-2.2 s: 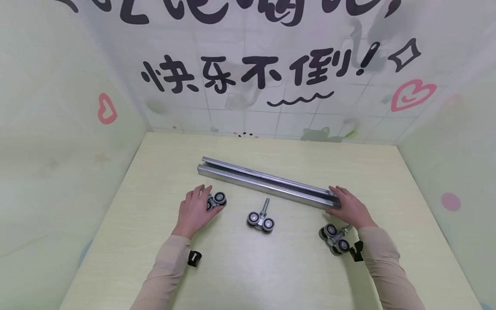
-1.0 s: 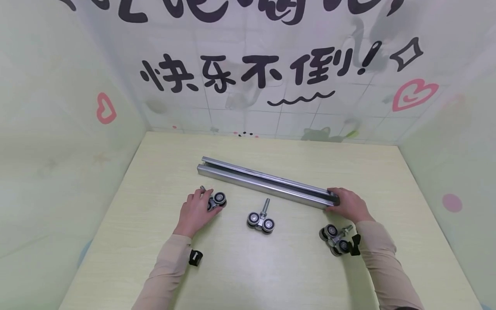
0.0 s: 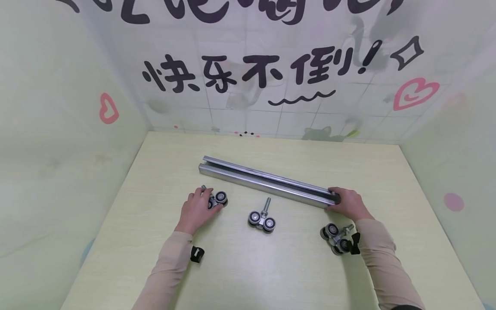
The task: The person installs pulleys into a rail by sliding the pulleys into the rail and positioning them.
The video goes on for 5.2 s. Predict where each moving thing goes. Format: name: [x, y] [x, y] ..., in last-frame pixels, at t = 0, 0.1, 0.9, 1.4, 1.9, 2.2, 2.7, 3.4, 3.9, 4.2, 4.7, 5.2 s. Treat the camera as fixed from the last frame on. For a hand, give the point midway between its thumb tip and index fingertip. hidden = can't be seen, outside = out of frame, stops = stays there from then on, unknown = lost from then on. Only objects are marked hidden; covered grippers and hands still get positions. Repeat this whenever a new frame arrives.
left hand: [210, 197] [210, 196] [206, 189] [204, 187] [202, 185] [200, 185] [201, 187] [201, 187] [202, 186] [203, 186] [205, 185] [207, 183]

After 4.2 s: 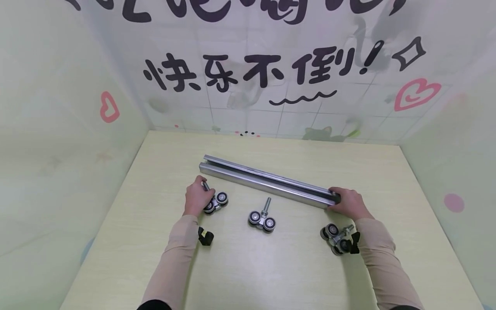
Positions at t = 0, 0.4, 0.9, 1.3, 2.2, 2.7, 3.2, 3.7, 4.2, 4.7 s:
left hand: [203, 185] [205, 184] [207, 183] [207, 183] [211, 190] [211, 196] [211, 201] stops

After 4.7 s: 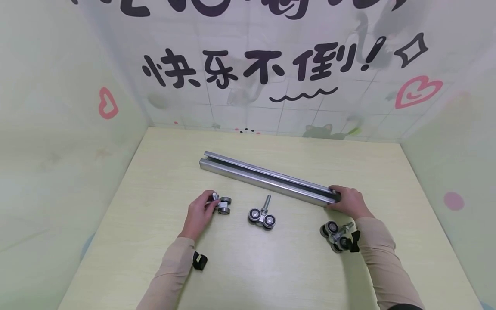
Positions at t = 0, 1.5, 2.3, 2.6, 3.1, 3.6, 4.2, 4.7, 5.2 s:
metal four-wheel pulley with bolt: [219, 203] [210, 192] [204, 184] [201, 183] [197, 179] [195, 176] [191, 173] [189, 168] [187, 165]
left hand: [212, 198] [201, 185] [194, 177] [192, 175] [187, 170] [185, 168] [180, 164] [179, 159] [177, 156]

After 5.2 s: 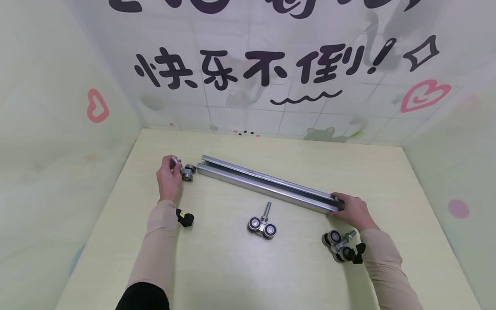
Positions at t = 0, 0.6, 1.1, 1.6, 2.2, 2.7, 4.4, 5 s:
metal four-wheel pulley with bolt: [184, 171] [186, 164] [190, 160] [192, 159] [194, 159] [195, 159] [198, 159] [201, 160]
left hand: [173, 161] [175, 154] [179, 150] [182, 150] [184, 150] [186, 151] [192, 152] [194, 153]

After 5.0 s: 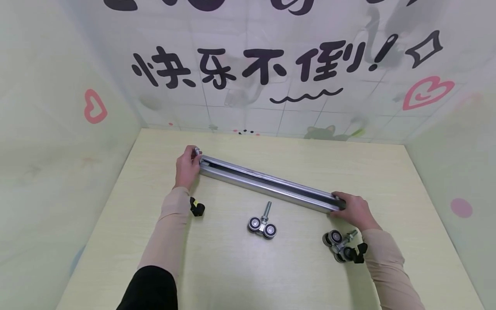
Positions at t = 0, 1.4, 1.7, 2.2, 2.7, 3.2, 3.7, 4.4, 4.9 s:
metal four-wheel pulley with bolt: [200, 159] [207, 160] [210, 160] [214, 161] stops
left hand: [193, 152] [201, 155] [204, 156] [208, 157] [208, 159] [209, 159] [209, 157] [207, 164] [206, 165]

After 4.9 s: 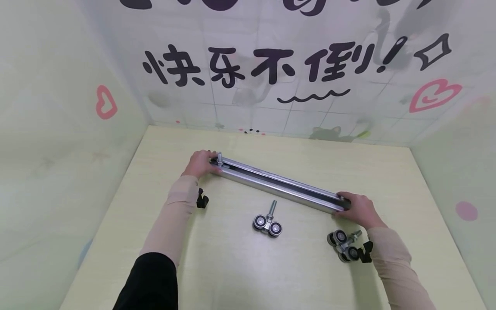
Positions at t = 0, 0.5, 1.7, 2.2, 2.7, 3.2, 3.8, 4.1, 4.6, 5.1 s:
right hand: [329, 204] [324, 201] [246, 172] [227, 167] [215, 160] [209, 160] [211, 157] [211, 156] [211, 160] [211, 161]

